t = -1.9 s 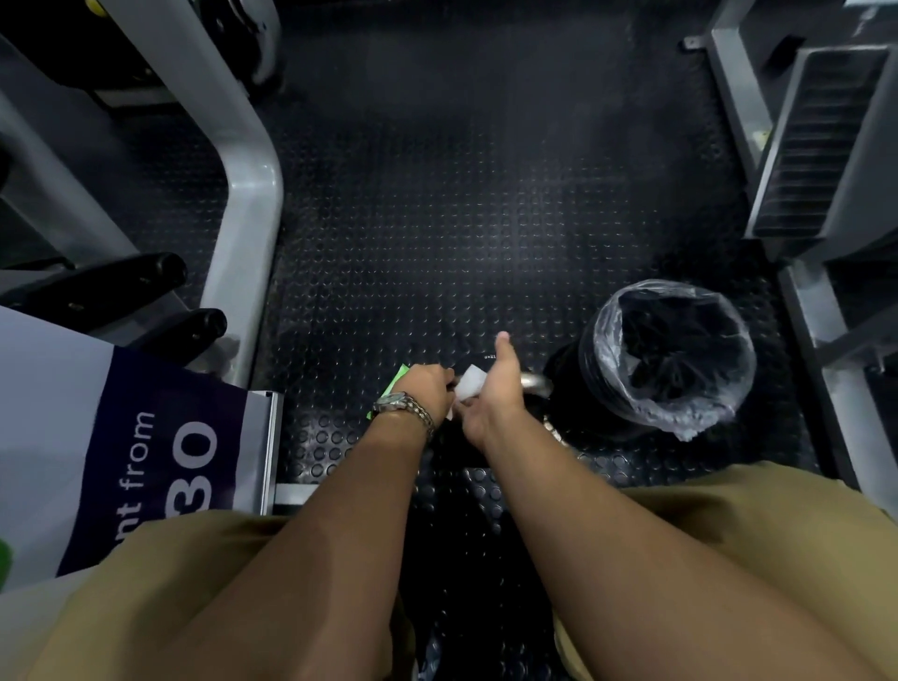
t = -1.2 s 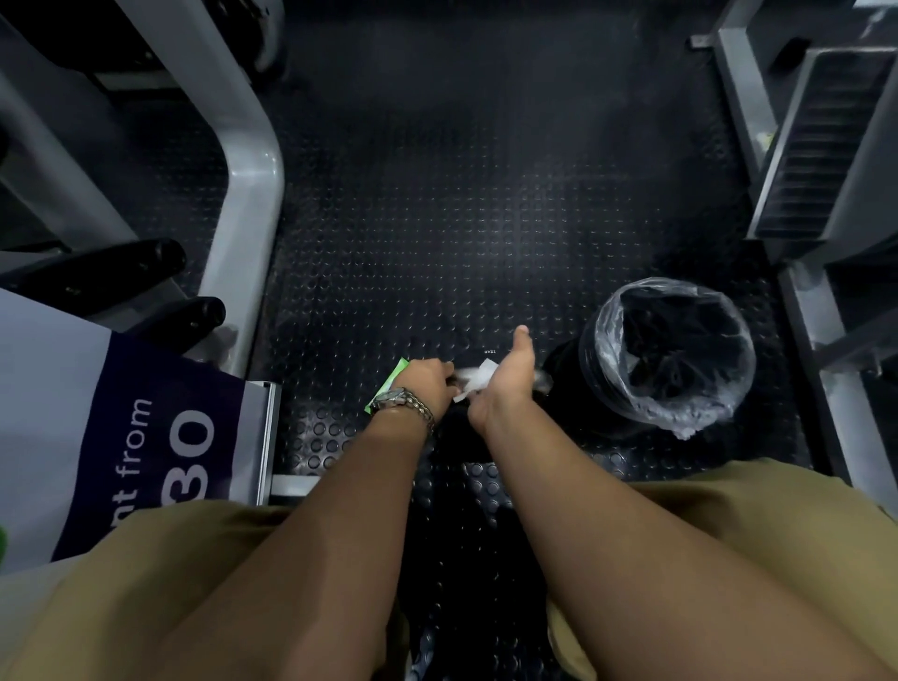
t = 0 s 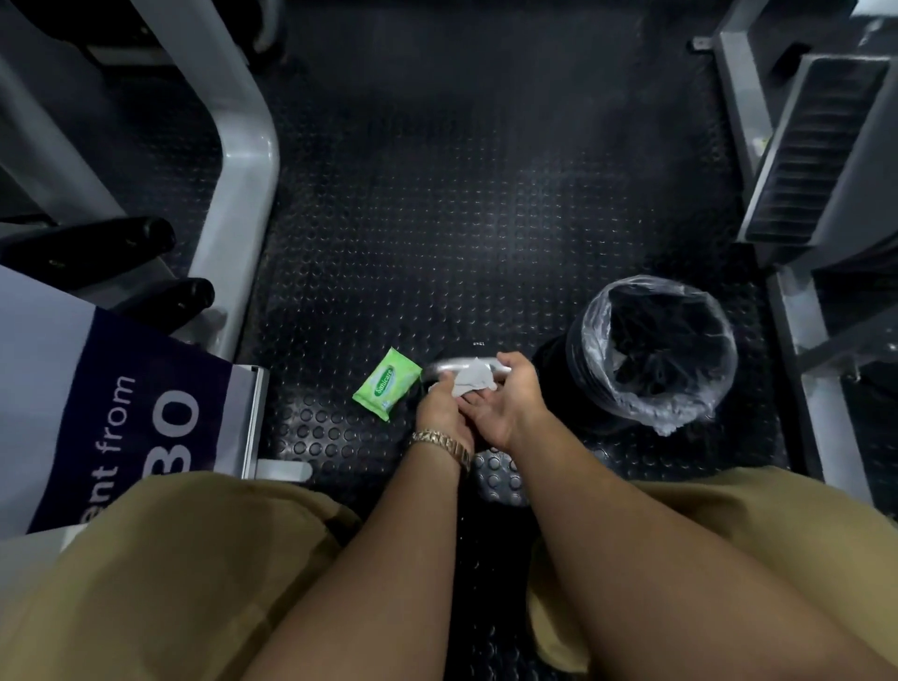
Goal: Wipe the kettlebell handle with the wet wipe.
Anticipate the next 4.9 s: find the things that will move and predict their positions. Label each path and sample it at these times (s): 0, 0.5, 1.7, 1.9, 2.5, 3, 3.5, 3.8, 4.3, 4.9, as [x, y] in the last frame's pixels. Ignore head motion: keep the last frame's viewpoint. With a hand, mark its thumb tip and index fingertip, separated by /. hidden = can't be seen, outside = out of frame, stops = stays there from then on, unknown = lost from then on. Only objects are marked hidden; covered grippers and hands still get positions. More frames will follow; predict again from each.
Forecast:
white wet wipe: [473, 379] [473, 356] [477, 361] [477, 354] [494, 378] [484, 368] [465, 370] [465, 364] [470, 359] [493, 390]
left hand: [455, 373]/[479, 377] [428, 355]/[462, 364] [413, 344]/[470, 362] [418, 341]/[474, 356] [430, 343]/[497, 361] [420, 341]/[478, 369] [403, 352]/[458, 380] [407, 351]/[460, 372] [418, 339]/[470, 358] [487, 361]/[493, 379]
right hand: [492, 356]/[466, 369] [503, 370]/[500, 363] [506, 357]/[502, 350] [506, 355]/[500, 351] [502, 369]/[500, 360] stops

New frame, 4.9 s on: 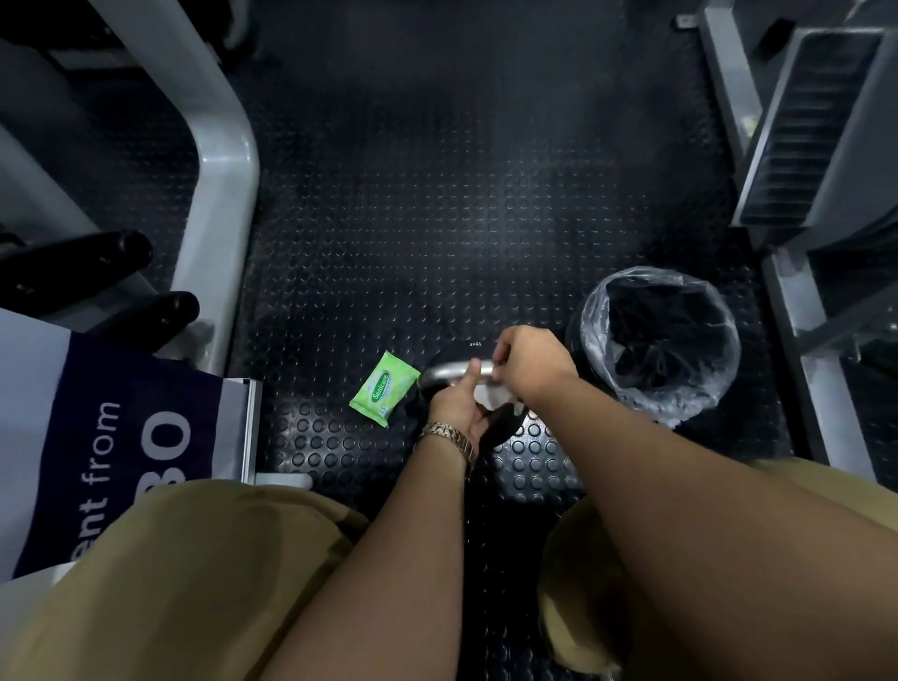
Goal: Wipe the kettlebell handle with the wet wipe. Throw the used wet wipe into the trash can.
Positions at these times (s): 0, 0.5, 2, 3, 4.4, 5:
white wet wipe: [492, 393] [463, 255] [521, 281] [487, 233] [476, 249] [479, 241]
left hand: [485, 364]/[492, 382] [475, 241]/[473, 242] [560, 254]/[525, 207] [454, 158]/[439, 160] [445, 232]/[430, 191] [425, 247]/[434, 207]
right hand: [507, 372]/[499, 368] [486, 216]/[471, 241] [525, 161]/[526, 179] [565, 172]/[541, 171] [523, 199]/[509, 220] [545, 191]/[532, 196]

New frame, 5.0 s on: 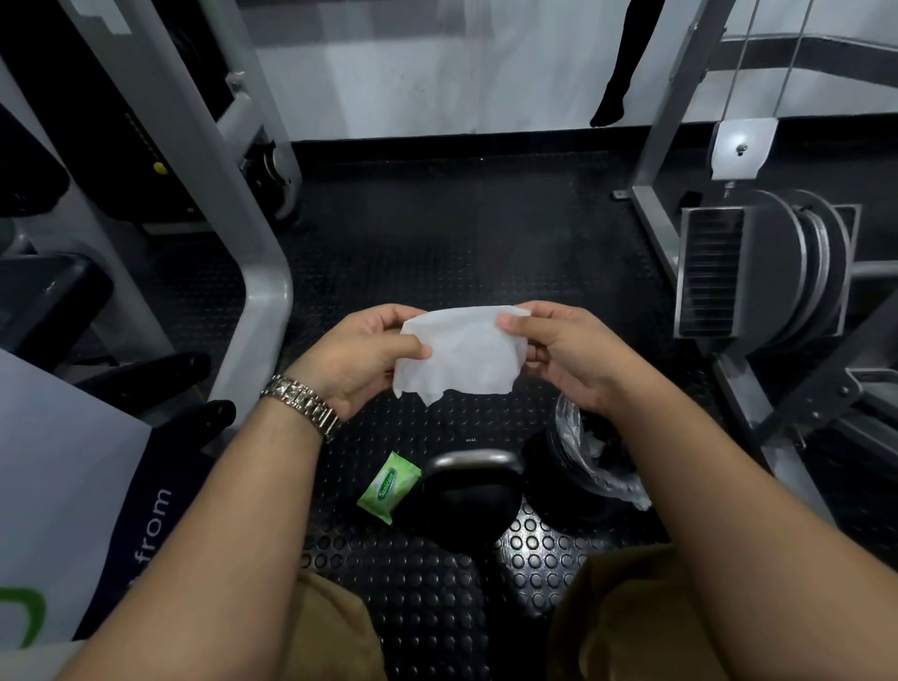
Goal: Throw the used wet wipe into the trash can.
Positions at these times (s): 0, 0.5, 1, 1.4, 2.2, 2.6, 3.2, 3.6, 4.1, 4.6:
white wet wipe: [463, 351] [462, 351] [481, 359] [541, 374] [514, 451] [516, 462] stops
left hand: [429, 355]/[434, 332] [420, 334]/[424, 327] [480, 331]/[469, 347] [489, 373]/[492, 372] [477, 456]/[480, 442] [474, 457]/[479, 445] [474, 457]/[478, 446] [477, 452]/[481, 443] [478, 458]/[480, 452] [479, 454]/[481, 443]
right hand: [501, 321]/[496, 324] [505, 311]/[499, 316] [488, 325]/[485, 342] [546, 364]/[538, 367] [507, 469]/[509, 441] [516, 418]/[497, 453] [508, 404]/[494, 446] [512, 404]/[499, 448] [508, 402]/[503, 444] [505, 402]/[497, 444]

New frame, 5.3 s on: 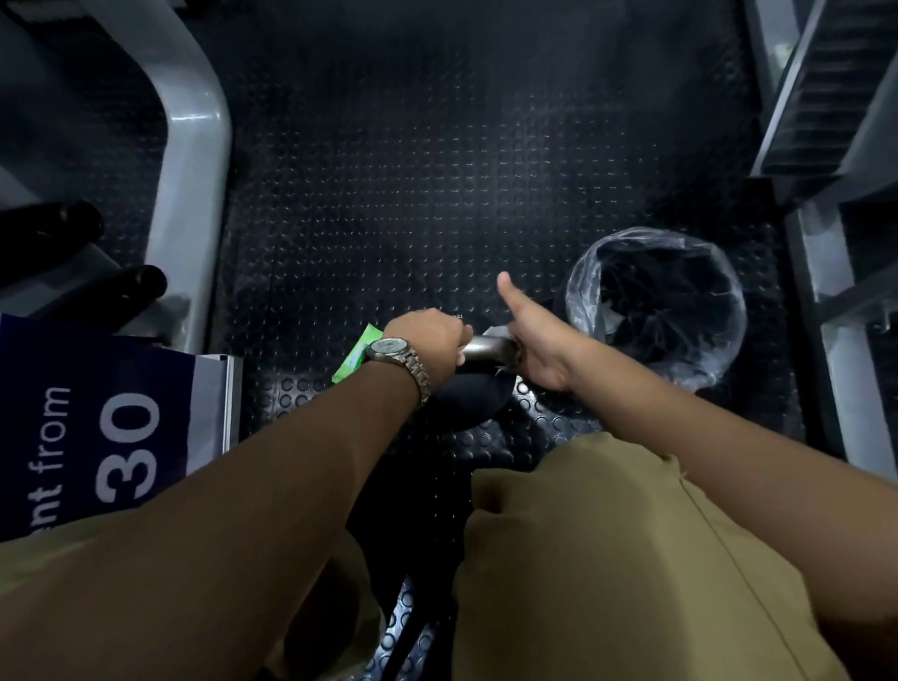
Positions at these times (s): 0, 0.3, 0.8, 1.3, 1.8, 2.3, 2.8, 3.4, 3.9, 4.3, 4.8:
left hand: [458, 345]/[458, 339] [457, 346]/[456, 339] [459, 345]/[455, 340] [462, 352]/[463, 336] [472, 384]/[461, 318] [487, 410]/[463, 325] [494, 424]/[463, 323] [498, 432]/[465, 323] stops
right hand: [501, 275]/[478, 335] [495, 277]/[489, 313] [490, 280]/[484, 319] [496, 274]/[489, 313] [492, 270]/[492, 297] [490, 277]/[491, 312] [498, 265]/[487, 302] [497, 270]/[497, 307] [496, 273]/[498, 307] [472, 283]/[480, 312] [443, 298]/[489, 349]

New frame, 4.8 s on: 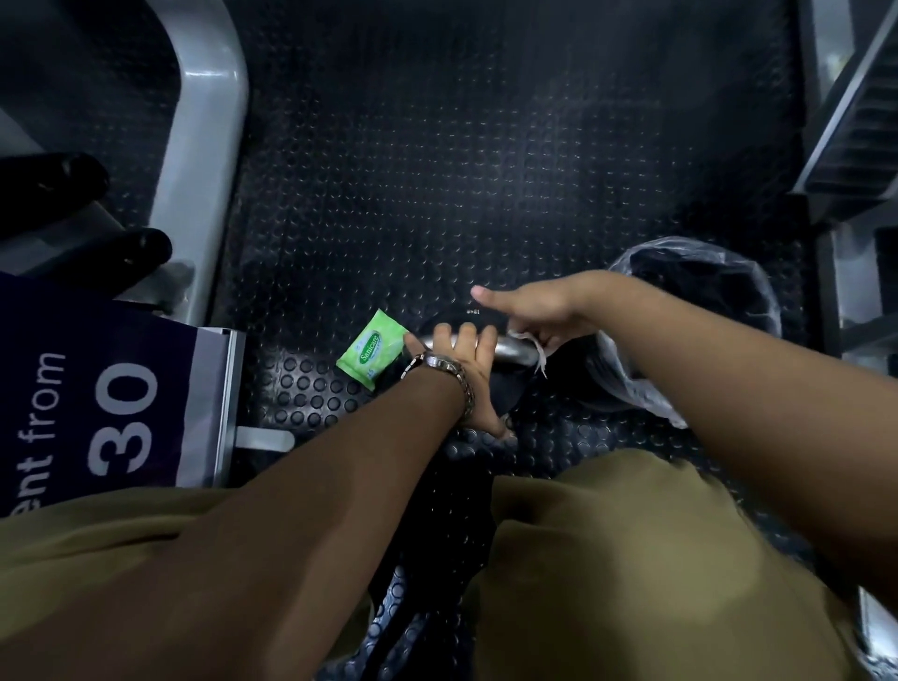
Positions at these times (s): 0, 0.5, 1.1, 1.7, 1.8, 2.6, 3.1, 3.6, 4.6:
right hand: [468, 293]/[508, 349] [472, 289]/[500, 337] [468, 297]/[505, 354] [461, 304]/[481, 347] [463, 303]/[483, 349] [527, 339]/[524, 342] [523, 334]/[511, 335] [519, 332]/[507, 332] [520, 337]/[516, 339]

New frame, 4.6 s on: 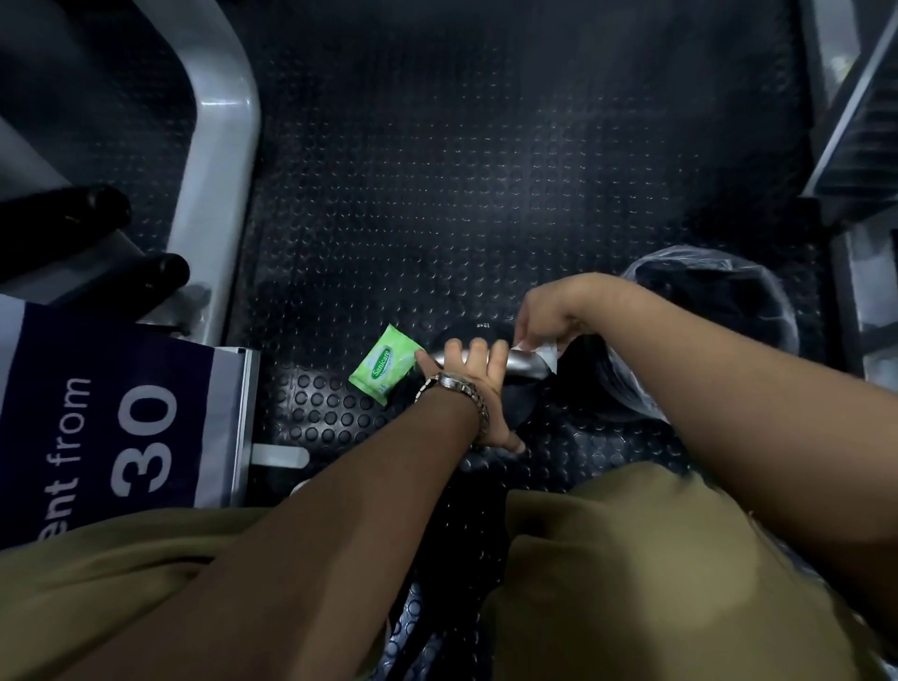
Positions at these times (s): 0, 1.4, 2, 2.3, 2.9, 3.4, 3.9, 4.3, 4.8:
white wet wipe: [544, 354] [535, 382] [530, 382] [526, 383] [534, 378] stops
right hand: [530, 350]/[527, 352] [524, 390]/[521, 390] [519, 384]/[528, 387] [518, 385]/[550, 375] [519, 387]/[550, 381] stops

